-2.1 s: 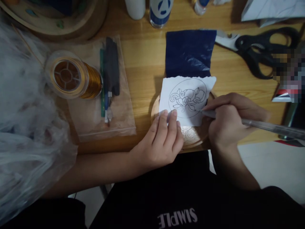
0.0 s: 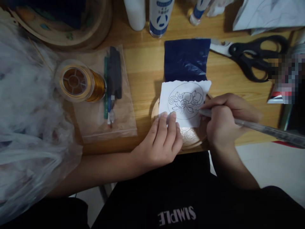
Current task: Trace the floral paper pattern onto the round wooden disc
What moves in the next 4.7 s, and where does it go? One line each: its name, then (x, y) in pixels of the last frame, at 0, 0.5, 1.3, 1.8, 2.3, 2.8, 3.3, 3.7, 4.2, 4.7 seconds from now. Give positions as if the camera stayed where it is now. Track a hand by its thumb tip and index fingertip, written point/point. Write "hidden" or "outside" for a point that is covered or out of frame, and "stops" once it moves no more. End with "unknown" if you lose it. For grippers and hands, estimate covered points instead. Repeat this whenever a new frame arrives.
clear ballpoint pen: (249, 125) (251, 125) (255, 125) (256, 125) (255, 125) (264, 127) (245, 126) (244, 127) (244, 128) (251, 124)
left hand: (176, 137)/(177, 125) (180, 142)/(177, 125) (185, 148)/(176, 125) (184, 148)/(176, 125) (185, 148)/(176, 125) (183, 146)/(177, 125) (183, 145)/(176, 126) (180, 142)/(176, 125) (182, 144)/(176, 126) (182, 144)/(176, 125)
right hand: (212, 109)/(199, 108) (211, 108)/(199, 108) (213, 105)/(204, 104) (214, 104)/(202, 104) (213, 105)/(203, 104) (235, 109)/(223, 107) (204, 107)/(194, 107) (202, 107)/(191, 107) (203, 108)/(192, 107) (212, 104)/(203, 102)

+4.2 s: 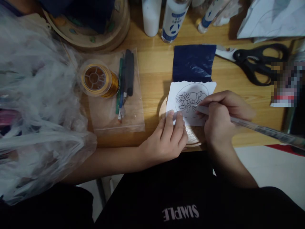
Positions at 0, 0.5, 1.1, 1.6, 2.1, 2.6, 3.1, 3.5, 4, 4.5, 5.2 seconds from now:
clear ballpoint pen: (248, 125) (254, 121) (255, 121) (256, 121) (260, 122) (262, 122) (264, 123) (258, 127) (262, 123) (255, 122) (251, 122)
left hand: (187, 141)/(182, 123) (188, 141)/(182, 123) (187, 141)/(182, 123) (189, 142)/(182, 122) (186, 139)/(182, 123) (186, 139)/(182, 123) (185, 138)/(183, 123) (184, 136)/(182, 123) (185, 138)/(182, 123) (185, 137)/(183, 123) (183, 136)/(183, 122)
right hand: (208, 107)/(198, 106) (217, 103)/(210, 101) (220, 104)/(212, 100) (221, 104)/(212, 100) (221, 102)/(215, 101) (225, 101)/(218, 100) (257, 87)/(222, 99) (229, 92)/(225, 96) (244, 95)/(217, 103) (218, 108)/(207, 105) (215, 109)/(204, 107)

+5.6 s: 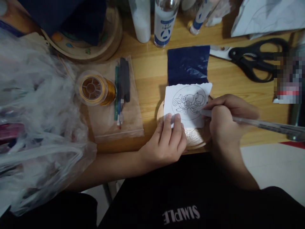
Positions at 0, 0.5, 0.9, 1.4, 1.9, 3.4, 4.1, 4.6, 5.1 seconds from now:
right hand: (213, 109)/(202, 109) (214, 109)/(202, 109) (214, 109)/(202, 109) (215, 110)/(203, 110) (215, 110)/(202, 110) (216, 111)/(203, 109) (216, 111)/(203, 111) (219, 112)/(204, 112) (219, 112)/(206, 111)

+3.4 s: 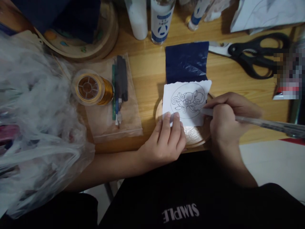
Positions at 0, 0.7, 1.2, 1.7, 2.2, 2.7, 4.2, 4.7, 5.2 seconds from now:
clear ballpoint pen: (251, 121) (248, 121) (248, 120) (248, 119) (255, 120) (261, 125) (258, 123) (258, 119) (272, 119)
left hand: (185, 140)/(180, 124) (183, 138)/(180, 124) (184, 139)/(180, 124) (183, 138)/(181, 124) (187, 144)/(180, 124) (188, 145)/(181, 124) stops
right hand: (215, 109)/(202, 107) (216, 109)/(202, 109) (218, 110)/(203, 110) (219, 109)/(205, 109) (222, 105)/(212, 104) (229, 89)/(210, 101) (220, 93)/(209, 100) (219, 93)/(209, 99) (226, 91)/(215, 99)

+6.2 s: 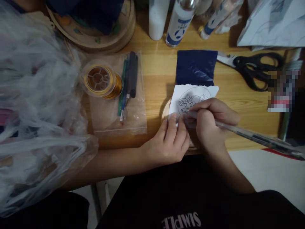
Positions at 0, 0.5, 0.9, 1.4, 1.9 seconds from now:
clear ballpoint pen: (238, 131) (234, 129) (231, 128) stops

